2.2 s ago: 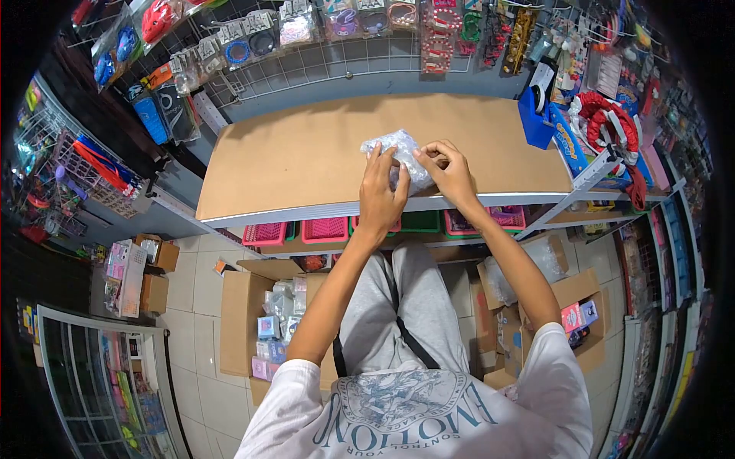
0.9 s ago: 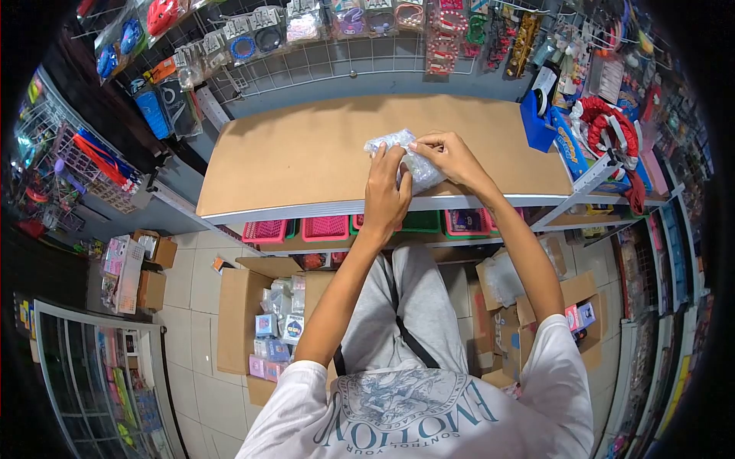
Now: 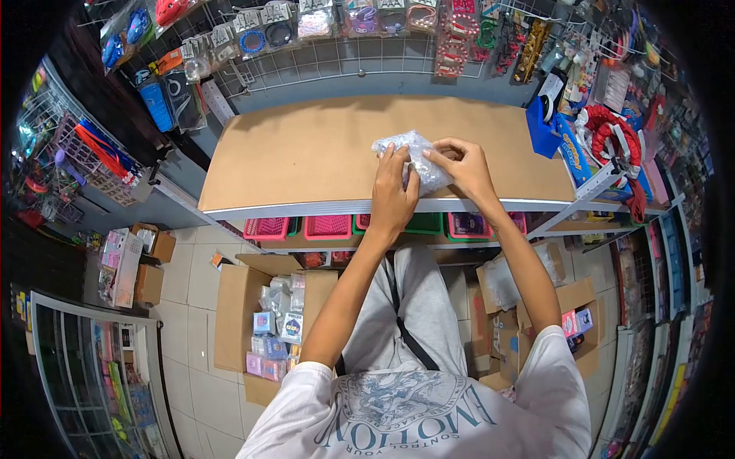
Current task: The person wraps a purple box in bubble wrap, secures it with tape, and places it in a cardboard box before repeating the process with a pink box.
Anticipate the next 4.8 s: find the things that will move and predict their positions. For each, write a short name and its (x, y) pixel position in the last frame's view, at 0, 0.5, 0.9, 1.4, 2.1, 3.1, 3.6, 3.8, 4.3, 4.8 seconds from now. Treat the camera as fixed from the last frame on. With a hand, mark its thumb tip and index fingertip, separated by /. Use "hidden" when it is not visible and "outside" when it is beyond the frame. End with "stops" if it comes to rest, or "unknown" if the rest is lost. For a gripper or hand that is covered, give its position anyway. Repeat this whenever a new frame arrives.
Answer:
right hand: (425, 154)/(428, 150) (418, 152)/(422, 146) (419, 150)/(421, 142) (416, 143)/(422, 139) (449, 182)/(448, 178) (450, 186)/(449, 182) (560, 118)/(562, 132) (554, 119)/(552, 129) (554, 123)/(554, 128) (557, 127)/(559, 126)

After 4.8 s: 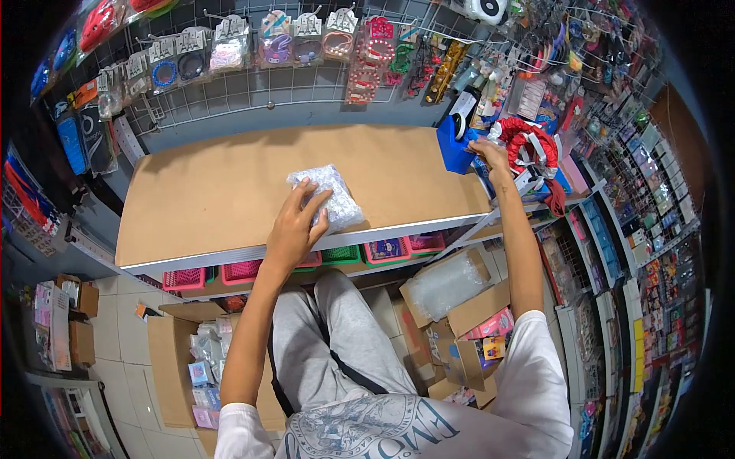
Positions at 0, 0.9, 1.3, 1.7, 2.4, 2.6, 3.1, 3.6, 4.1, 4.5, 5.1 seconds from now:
piece of clear tape: hidden hidden hidden (469, 154) (457, 167) (460, 163) (452, 171) (467, 169) (473, 173) (464, 173) (465, 173)
right hand: (469, 143)/(472, 142) (470, 152)/(479, 156) (467, 156)/(471, 158) (469, 153)/(468, 153) (458, 165)/(458, 166) (457, 175)/(460, 162) (448, 179)/(452, 166) (466, 175)/(466, 165) (472, 178)/(476, 165) (463, 178)/(463, 169) (468, 173)/(466, 170)

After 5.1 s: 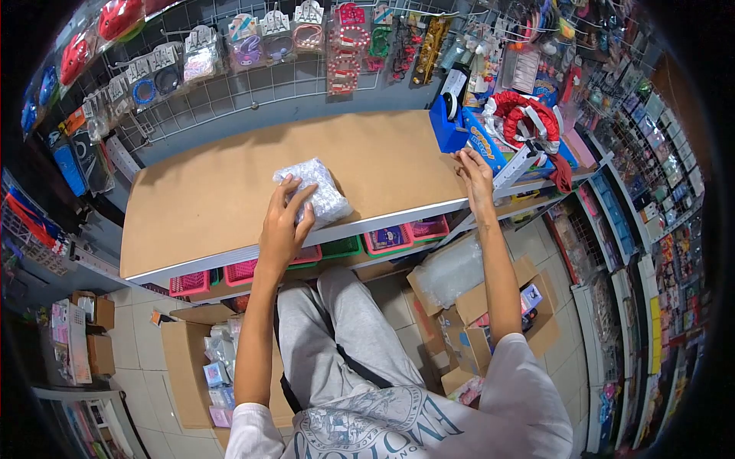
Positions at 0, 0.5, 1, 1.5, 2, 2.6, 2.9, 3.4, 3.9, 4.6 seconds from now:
piece of clear tape: (459, 154) (461, 152) (461, 150) (389, 154) (316, 155) (317, 171) (317, 170) (315, 165) hidden hidden
left hand: (308, 207)/(313, 186) (308, 207)/(312, 186) (309, 207)/(313, 186) (308, 206)/(311, 186) (309, 207)/(308, 183) (311, 209)/(308, 184) (323, 212)/(315, 183) stops
right hand: (463, 154)/(461, 150) (466, 155)/(463, 148) (460, 157)/(461, 146) (391, 160)/(386, 152) (322, 163)/(318, 159) (317, 181)/(323, 122) (315, 179)/(320, 126) (319, 160)/(317, 161) (314, 169)/(312, 167) (312, 168)/(320, 149)

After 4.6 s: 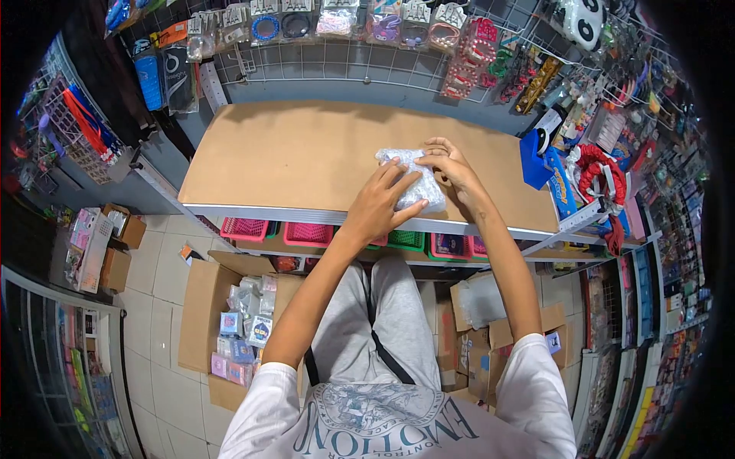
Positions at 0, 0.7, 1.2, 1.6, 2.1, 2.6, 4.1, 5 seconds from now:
bubble-wrapped purple box: (413, 180) (372, 233) (313, 309) (283, 335) (223, 357) (219, 336) (223, 335) hidden
left hand: (422, 204)/(419, 173) (353, 253)/(365, 229) (302, 320)/(296, 300) (274, 344)/(272, 334) (219, 361)/(221, 359) (240, 352)/(223, 350) (239, 343)/(224, 335) (315, 250)/(308, 239)
right hand: (416, 158)/(425, 142) (411, 246)/(407, 187) (318, 310)/(315, 277) (308, 306)/(305, 281) (363, 191)/(369, 178) (357, 191)/(363, 183) (356, 191)/(360, 185) (433, 311)/(437, 309)

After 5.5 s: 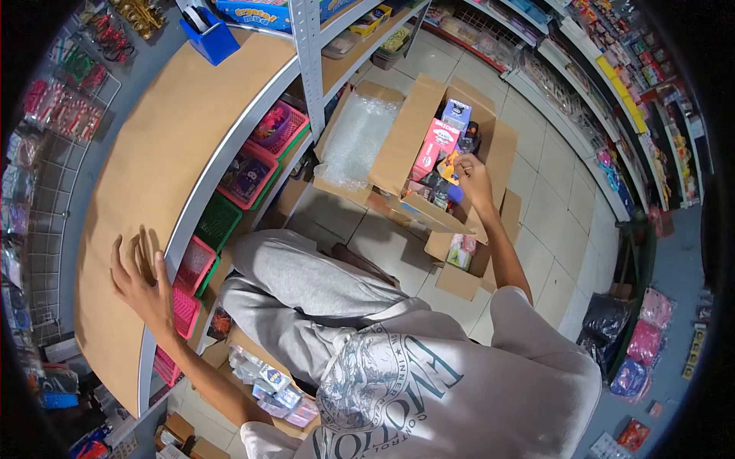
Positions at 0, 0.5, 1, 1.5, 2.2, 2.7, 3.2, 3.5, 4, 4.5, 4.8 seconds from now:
bubble wrap sheet: (357, 142) (357, 142) (359, 136) (359, 134) (320, 159) (242, 216) (73, 301) (45, 330) (136, 250) (145, 224) (144, 214)
left hand: (158, 253)/(133, 238) (182, 254)/(144, 228) (183, 252)/(143, 228) (183, 251)/(141, 229) (191, 261)/(143, 230) (193, 260)/(168, 233) (55, 348)/(34, 329) (53, 382)/(46, 380) (176, 275)/(163, 248) (138, 256)/(132, 234) (127, 251)/(117, 229)
right hand: (456, 164)/(457, 162) (334, 192)/(332, 184) (342, 173)/(343, 169) (340, 154)/(348, 153) (325, 127)/(319, 122) (232, 172)/(217, 156) (49, 200)/(38, 185) (32, 232)/(15, 237) (204, 205)/(186, 195) (413, 156)/(440, 138) (418, 157)/(450, 138)

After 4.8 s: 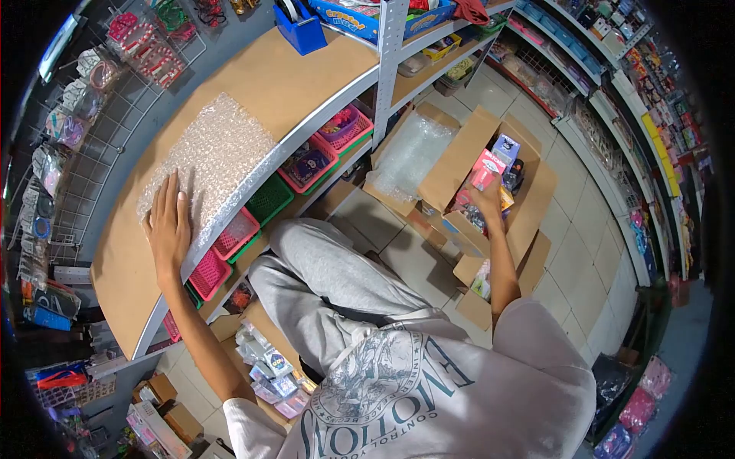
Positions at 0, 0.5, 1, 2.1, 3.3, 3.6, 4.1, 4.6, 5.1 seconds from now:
bubble wrap sheet: (208, 168) (209, 169) (188, 187) (179, 209) (188, 200) (199, 190) (178, 169) (181, 163) (183, 163)
pink box: (483, 176) (482, 139) (280, 157) (167, 174) (163, 193) (161, 195) (160, 197) (167, 191) (175, 183)
left hand: (181, 196)/(175, 175) (167, 201)/(161, 178) (166, 233)/(160, 215) (183, 246)/(171, 234) (167, 217)/(162, 192) (165, 221)/(165, 197) (160, 212)/(160, 198) (160, 197)/(156, 189) (174, 189)/(161, 175)
right hand: (465, 182)/(497, 170) (516, 150)/(499, 143) (304, 122)/(292, 120) (202, 177)/(178, 136) (227, 236)/(180, 182) (234, 228)/(210, 230) (168, 176)/(173, 165) (173, 172)/(180, 161) (174, 165)/(176, 151)

